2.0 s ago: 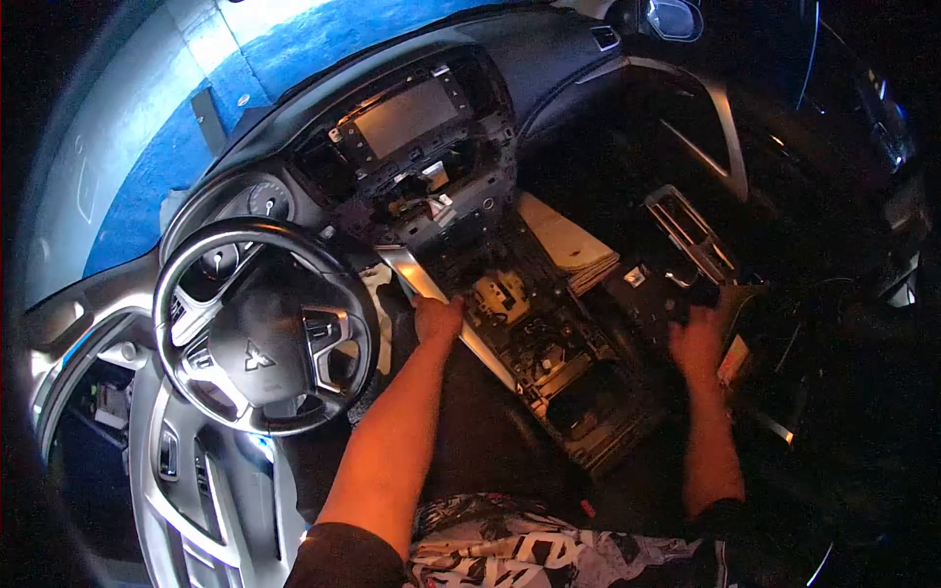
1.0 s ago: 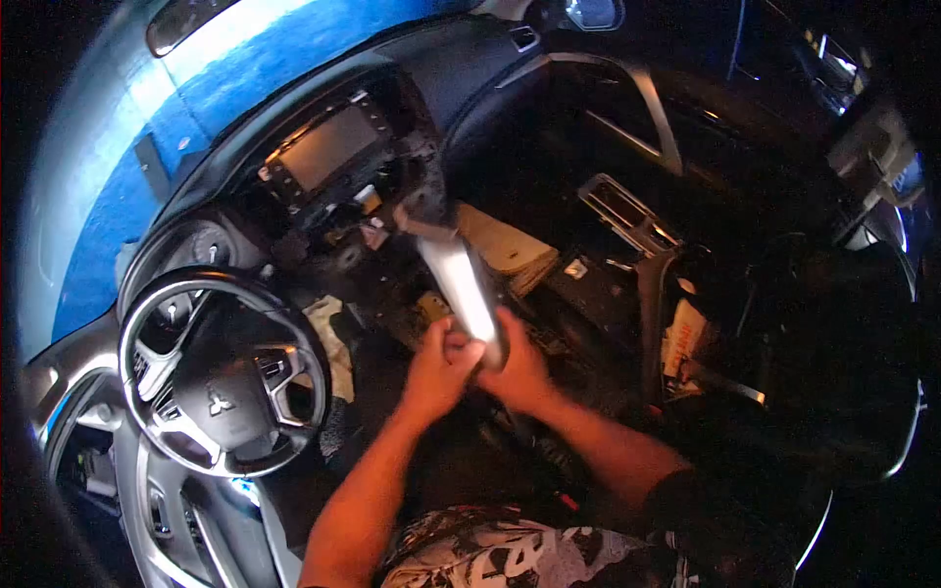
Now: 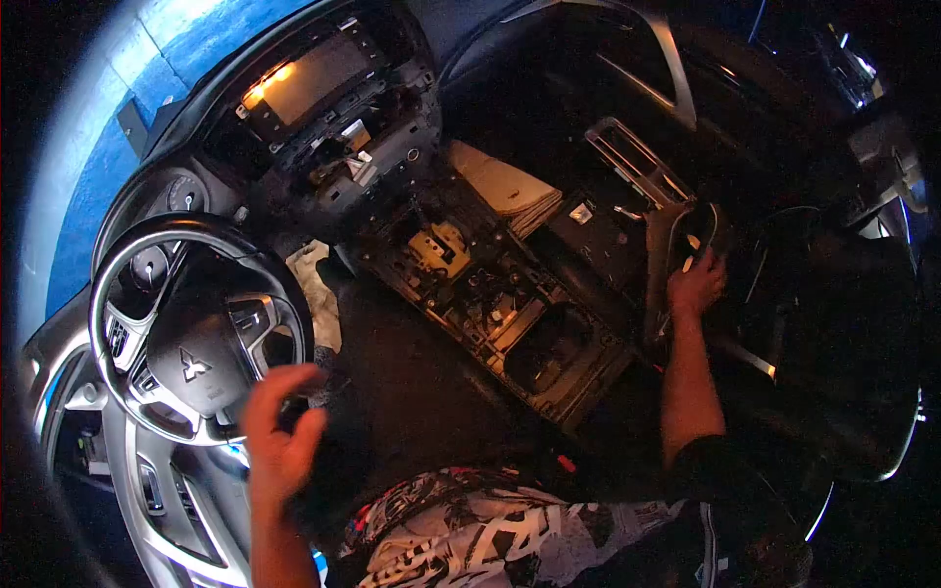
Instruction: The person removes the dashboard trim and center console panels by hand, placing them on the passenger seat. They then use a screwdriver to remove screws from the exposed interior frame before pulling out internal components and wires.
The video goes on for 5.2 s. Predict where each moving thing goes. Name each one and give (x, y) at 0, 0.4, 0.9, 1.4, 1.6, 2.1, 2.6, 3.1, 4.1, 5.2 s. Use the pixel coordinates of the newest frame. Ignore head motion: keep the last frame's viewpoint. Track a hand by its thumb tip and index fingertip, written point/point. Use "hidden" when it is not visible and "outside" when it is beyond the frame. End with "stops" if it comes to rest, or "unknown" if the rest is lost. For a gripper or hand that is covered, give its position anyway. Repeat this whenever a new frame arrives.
silver and black console side trim panel: (703, 262) (694, 269) (694, 269) (694, 269) (694, 269) (694, 269) (694, 269) (694, 269) (692, 294) (693, 271)
right hand: (687, 268)/(716, 247) (536, 237)/(539, 37) (369, 381)/(309, 328) (652, 226)/(643, 171) (740, 188)/(740, 175) (666, 314)/(667, 309) (622, 306)/(637, 290) (625, 313)/(633, 308) (681, 227)/(683, 214) (655, 345)/(667, 334)

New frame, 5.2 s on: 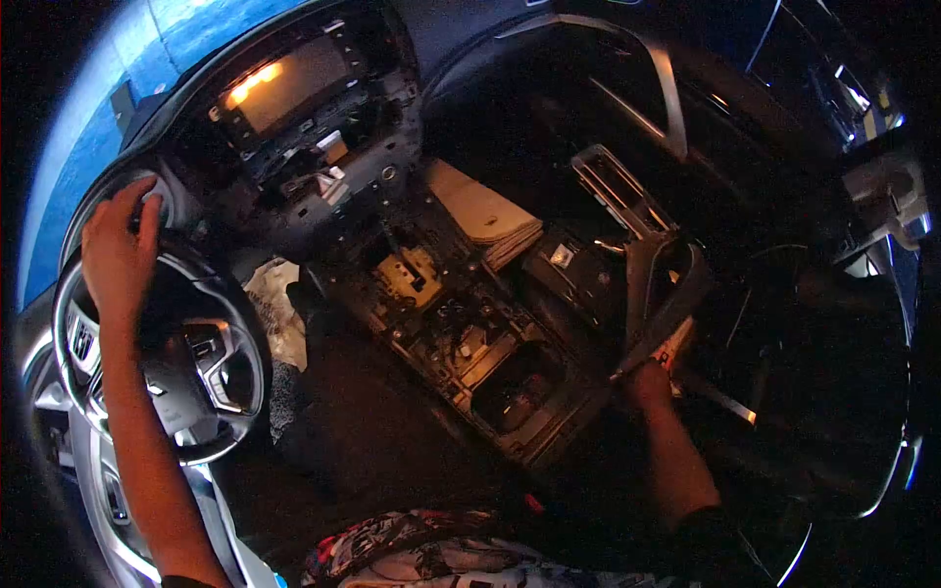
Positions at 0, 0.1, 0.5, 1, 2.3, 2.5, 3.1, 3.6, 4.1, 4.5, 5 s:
screwdriver with dark handle and metal cap: hidden hidden hidden hidden (497, 279) (491, 303) (485, 314) (481, 314) (428, 347) (415, 354) (399, 363)
left hand: (148, 198)/(143, 179) (148, 199)/(143, 181) (148, 200)/(144, 183) (149, 201)/(145, 183) (375, 301)/(374, 283) (336, 294)/(333, 280) (338, 295)/(333, 279) (338, 295)/(334, 278) (385, 322)/(390, 295) (444, 353)/(457, 323) (442, 364)/(458, 332)
right hand: (630, 382)/(643, 371) (629, 386)/(643, 375) (641, 375)/(647, 353) (761, 316)/(762, 312) (479, 290)/(493, 253) (481, 309)/(499, 279) (475, 321)/(488, 295) (472, 321)/(485, 293) (431, 355)/(414, 326) (413, 352)/(403, 332) (404, 369)/(382, 323)

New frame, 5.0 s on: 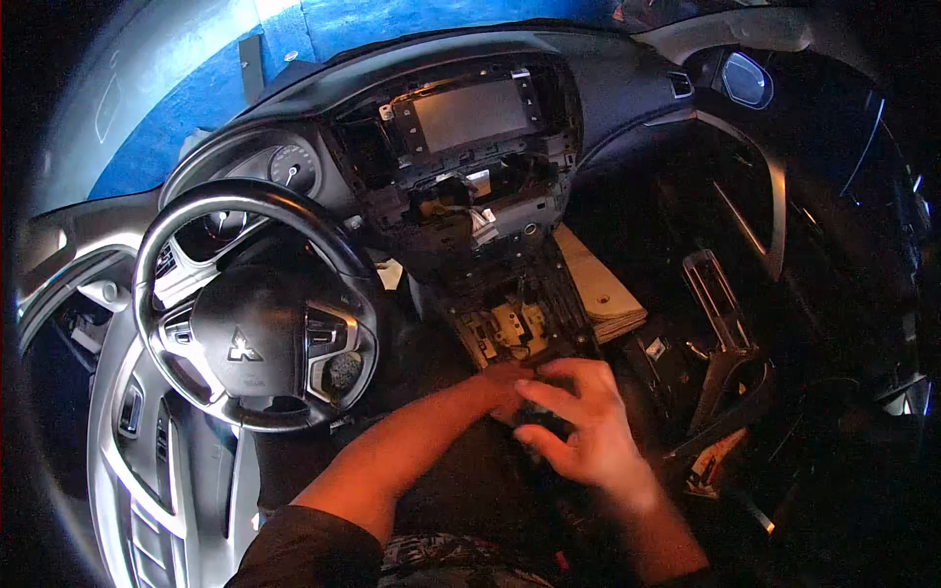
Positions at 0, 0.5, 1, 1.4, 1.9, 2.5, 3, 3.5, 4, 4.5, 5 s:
screwdriver with dark handle and metal cap: (538, 417) (549, 410) (547, 425) (552, 431) (550, 420) (547, 425) (557, 415) (557, 410) (550, 424) (576, 399) (682, 361)
left hand: (526, 416)/(550, 392) (524, 427)/(548, 399) (522, 420)/(538, 396) (515, 418)/(533, 396) (520, 421)/(533, 402) (524, 414)/(530, 396) (522, 420)/(546, 402) (523, 417)/(545, 397) (518, 418)/(535, 398) (533, 412)/(540, 400) (521, 346)/(530, 344)
right hand: (537, 422)/(538, 381) (539, 437)/(544, 383) (543, 443)/(538, 401) (546, 437)/(528, 405) (551, 436)/(545, 399) (532, 446)/(537, 404) (546, 431)/(558, 382) (557, 425)/(551, 384) (535, 444)/(538, 394) (576, 410)/(583, 375) (678, 362)/(701, 331)

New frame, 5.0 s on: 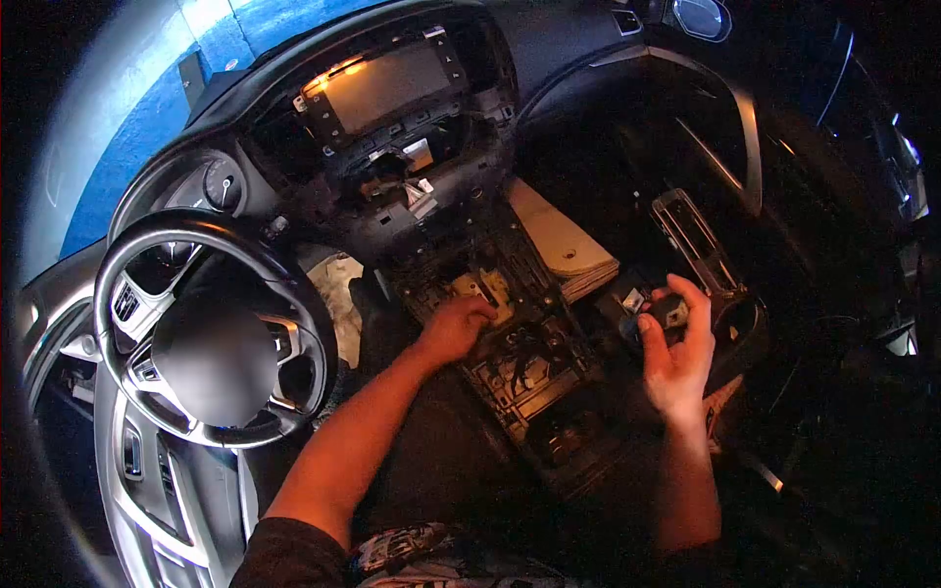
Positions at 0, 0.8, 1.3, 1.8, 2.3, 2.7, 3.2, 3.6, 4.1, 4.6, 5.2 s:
screwdriver with dark handle and metal cap: (654, 318) (620, 298) (626, 289) (624, 286) (612, 304) (573, 307) (576, 288) (591, 321) (587, 306) (583, 334) (596, 339)
left hand: (482, 318)/(492, 314) (490, 313)/(492, 310) (489, 310)/(489, 307) (491, 312)/(490, 306) (501, 321)/(502, 309) (557, 337)/(565, 325) (564, 330)/(561, 319) (566, 333)/(563, 317) (549, 356)/(542, 347) (551, 364)/(540, 354) (555, 358)/(551, 348)
right hand: (650, 320)/(672, 281) (621, 312)/(636, 275) (629, 298)/(643, 259) (628, 293)/(640, 254) (605, 312)/(631, 292) (589, 327)/(573, 307) (573, 301)/(576, 258) (557, 338)/(569, 300) (564, 328)/(573, 317) (571, 344)/(575, 327) (571, 345)/(573, 330)

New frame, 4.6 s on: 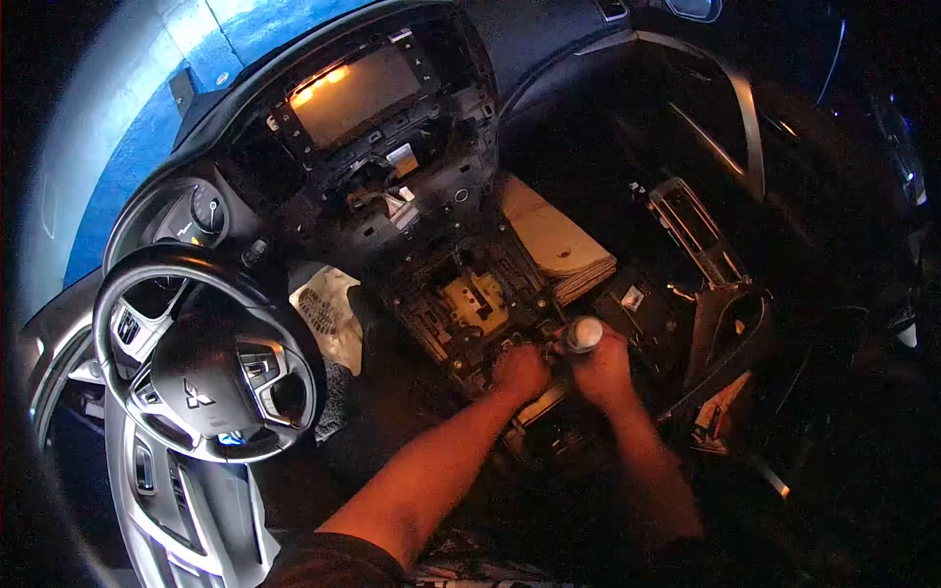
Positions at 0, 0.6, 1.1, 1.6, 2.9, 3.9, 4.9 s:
screwdriver with dark handle and metal cap: (576, 340) (590, 343) (681, 322) (773, 322) hidden hidden hidden
left hand: (548, 369)/(536, 358) (551, 362)/(548, 352) (567, 338)/(559, 333) (631, 314)/(631, 311) (426, 386)/(427, 376) (426, 391)/(423, 381) (424, 384)/(420, 373)
right hand: (564, 350)/(567, 333) (564, 351)/(566, 336) (623, 332)/(626, 317) (749, 360)/(746, 355) (724, 420)/(731, 409) (515, 376)/(525, 338) (521, 365)/(529, 370)

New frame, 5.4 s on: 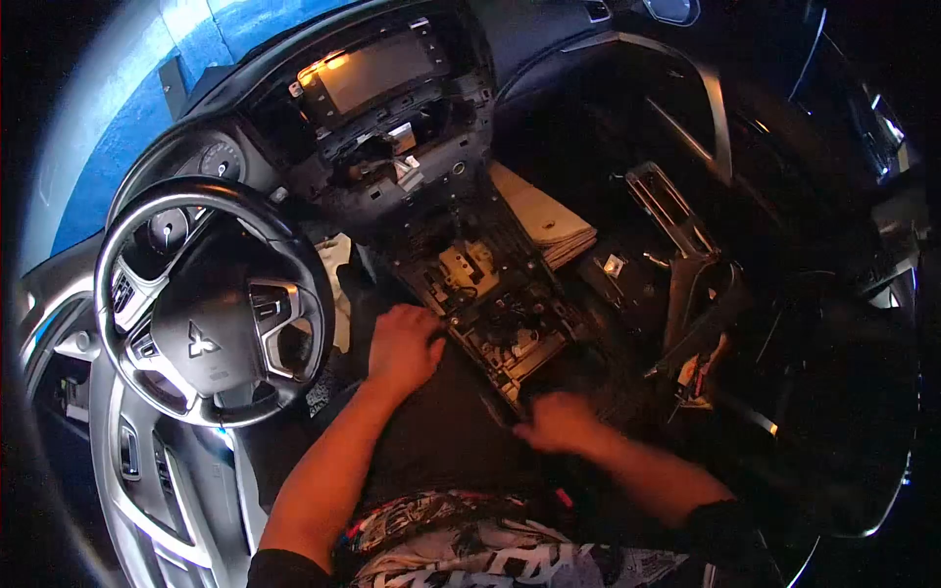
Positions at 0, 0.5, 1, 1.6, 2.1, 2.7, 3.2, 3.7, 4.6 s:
left hand: (439, 340)/(438, 325) (481, 360)/(484, 341) outside outside (246, 165)/(240, 150) (242, 184)/(232, 162) (248, 184)/(237, 165) (273, 196)/(249, 188) (275, 189)/(256, 172)
right hand: (523, 432)/(546, 419) (517, 420)/(528, 409) (532, 417)/(532, 404) (532, 414)/(533, 403) (693, 431)/(697, 430) (630, 495)/(636, 495) (623, 488)/(628, 488) (636, 488)/(645, 487) (627, 507)/(632, 514)

